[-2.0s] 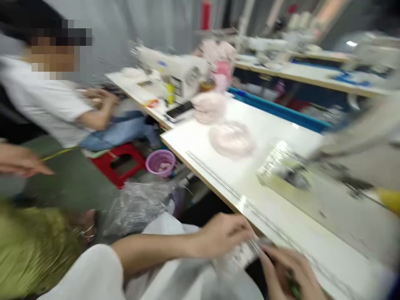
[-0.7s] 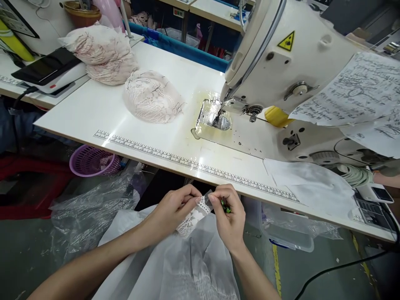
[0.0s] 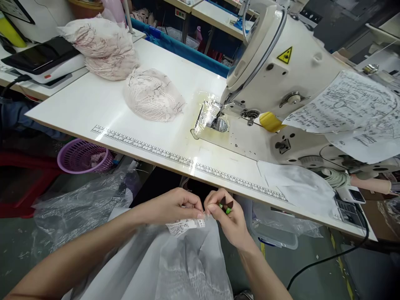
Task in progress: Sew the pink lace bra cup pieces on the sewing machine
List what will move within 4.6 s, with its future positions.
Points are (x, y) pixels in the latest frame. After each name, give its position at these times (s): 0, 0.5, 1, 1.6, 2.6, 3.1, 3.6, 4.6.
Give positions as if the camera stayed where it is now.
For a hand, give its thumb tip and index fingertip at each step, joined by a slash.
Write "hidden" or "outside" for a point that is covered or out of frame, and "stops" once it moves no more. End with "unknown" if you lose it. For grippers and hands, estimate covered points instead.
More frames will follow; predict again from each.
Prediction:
white sheer garment with lace trim: (172, 265) (166, 270) (166, 270) (169, 282) (176, 275) (177, 272) (175, 267) (180, 273)
green and black thread snips: (226, 207) (233, 219) (231, 219) (242, 218) (233, 208) (244, 209) (236, 207) (232, 203)
left hand: (207, 216)/(199, 224) (202, 228)/(197, 237) (204, 221)/(199, 222) (208, 228)/(215, 212) (207, 219)/(198, 228) (205, 218)/(202, 225) (203, 213)/(203, 219) (207, 215)/(195, 221)
right hand: (212, 203)/(212, 208) (219, 214)/(213, 207) (215, 221)/(212, 225) (224, 216)/(222, 224) (222, 209)/(223, 219) (235, 204)/(235, 215) (221, 210)/(221, 220) (224, 202)/(225, 209)

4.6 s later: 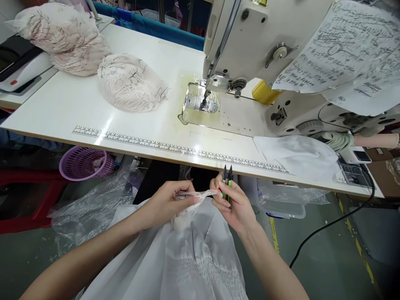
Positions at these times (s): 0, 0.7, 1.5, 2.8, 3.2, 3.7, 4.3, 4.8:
white sheer garment with lace trim: (180, 254) (175, 254) (178, 251) (180, 251) (179, 252) (172, 254) (169, 258) (168, 263)
green and black thread snips: (227, 182) (238, 182) (247, 172) (242, 178) (216, 201) (204, 205) (200, 205) (199, 207)
left hand: (202, 197)/(192, 205) (199, 198)/(192, 205) (198, 194)/(188, 202) (194, 197)/(200, 200) (182, 200)/(189, 200) (178, 204)/(183, 206) (177, 207)/(182, 210) (180, 208)/(177, 217)
right hand: (218, 182)/(220, 189) (225, 182)/(226, 189) (232, 171)/(235, 179) (230, 179)/(227, 180) (198, 205)/(202, 207) (201, 208)/(194, 188) (197, 209)/(191, 192) (197, 210)/(191, 195)

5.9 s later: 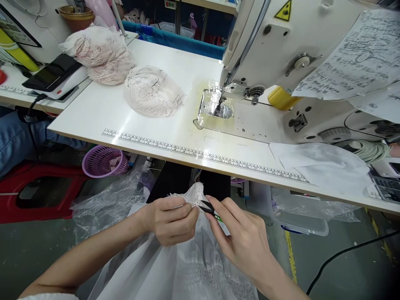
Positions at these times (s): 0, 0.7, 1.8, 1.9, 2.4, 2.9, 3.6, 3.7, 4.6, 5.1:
white sheer garment with lace trim: (180, 265) (181, 263) (183, 262) (183, 261) (188, 259) (182, 254) (188, 257) (186, 257) (180, 258) (178, 256)
green and black thread snips: (211, 210) (211, 207) (217, 201) (225, 204) (245, 221) (295, 207) (243, 199) (244, 196) (224, 209) (225, 205)
left hand: (195, 217)/(191, 221) (198, 208)/(196, 216) (200, 207)/(201, 212) (199, 206)/(200, 212) (194, 206)/(198, 208) (172, 179)/(180, 178) (212, 193)/(210, 198) (210, 193)/(206, 198) (202, 186)/(201, 192) (200, 180)/(201, 188)
right hand: (211, 214)/(208, 199) (211, 211)/(210, 196) (218, 205)/(217, 189) (222, 206)/(222, 190) (244, 216)/(234, 215) (289, 205)/(285, 206) (226, 192)/(224, 190) (228, 190)/(225, 188) (209, 203)/(205, 201) (214, 201)/(208, 200)

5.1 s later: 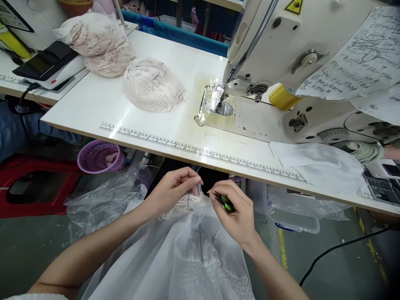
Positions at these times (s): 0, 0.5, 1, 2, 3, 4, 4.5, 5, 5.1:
green and black thread snips: (226, 203) (222, 197) (223, 193) (216, 191) (220, 199) (214, 202) (222, 195) (219, 200) (221, 198)
left hand: (201, 177)/(201, 185) (206, 195)/(203, 186) (193, 189)/(200, 175) (193, 183)/(191, 185) (192, 200)/(192, 201) (191, 198)/(190, 206) (194, 188)/(200, 181) (199, 191)/(200, 195) (198, 192)/(197, 194)
right hand: (215, 198)/(209, 197) (204, 195)/(207, 200) (211, 191)/(212, 198) (200, 193)/(200, 174) (201, 197)/(195, 195) (203, 204)/(204, 188) (209, 187)/(202, 187) (206, 194)/(200, 191) (207, 191)/(202, 192)

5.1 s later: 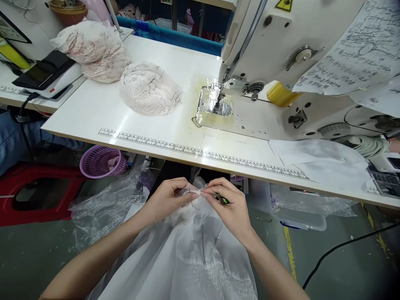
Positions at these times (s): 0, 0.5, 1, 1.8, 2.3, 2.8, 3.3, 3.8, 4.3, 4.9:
green and black thread snips: (221, 199) (221, 197) (253, 194) (226, 188) (223, 190) (224, 190) (226, 207) (220, 204) (224, 201) (221, 210)
left hand: (198, 194)/(197, 196) (195, 194)/(190, 201) (177, 181)/(177, 188) (203, 197)/(204, 196) (197, 192)/(192, 196) (199, 195)/(199, 197) (183, 196)/(195, 207) (192, 205)/(192, 210) (191, 204)/(193, 210) (193, 205)/(198, 208)
right hand: (207, 193)/(202, 194) (209, 191)/(206, 198) (238, 191)/(236, 194) (211, 187)/(205, 182) (208, 194)/(214, 201) (206, 195)/(210, 192) (214, 211)/(214, 216) (200, 203)/(195, 202) (206, 198)/(203, 200) (210, 201)/(203, 204)

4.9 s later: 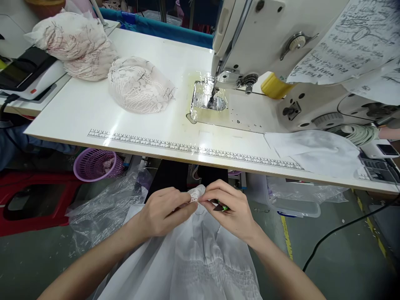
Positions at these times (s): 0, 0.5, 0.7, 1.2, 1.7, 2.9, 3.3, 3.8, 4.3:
green and black thread snips: (219, 207) (214, 219) (209, 221) (214, 218) (215, 209) (226, 197) (216, 204) (258, 202) (223, 195)
left hand: (191, 203)/(196, 206) (194, 204)/(194, 210) (194, 202)/(194, 211) (194, 202)/(195, 211) (195, 199)/(198, 205) (193, 203)/(191, 213) (194, 207)/(193, 216) (190, 197)/(197, 186) (196, 198)/(192, 198)
right hand: (208, 198)/(201, 202) (216, 203)/(202, 203) (214, 203)/(202, 203) (213, 202)/(202, 200) (213, 196)/(205, 198) (211, 196)/(210, 201) (206, 201)/(209, 209) (256, 199)/(247, 186) (204, 194)/(206, 201)

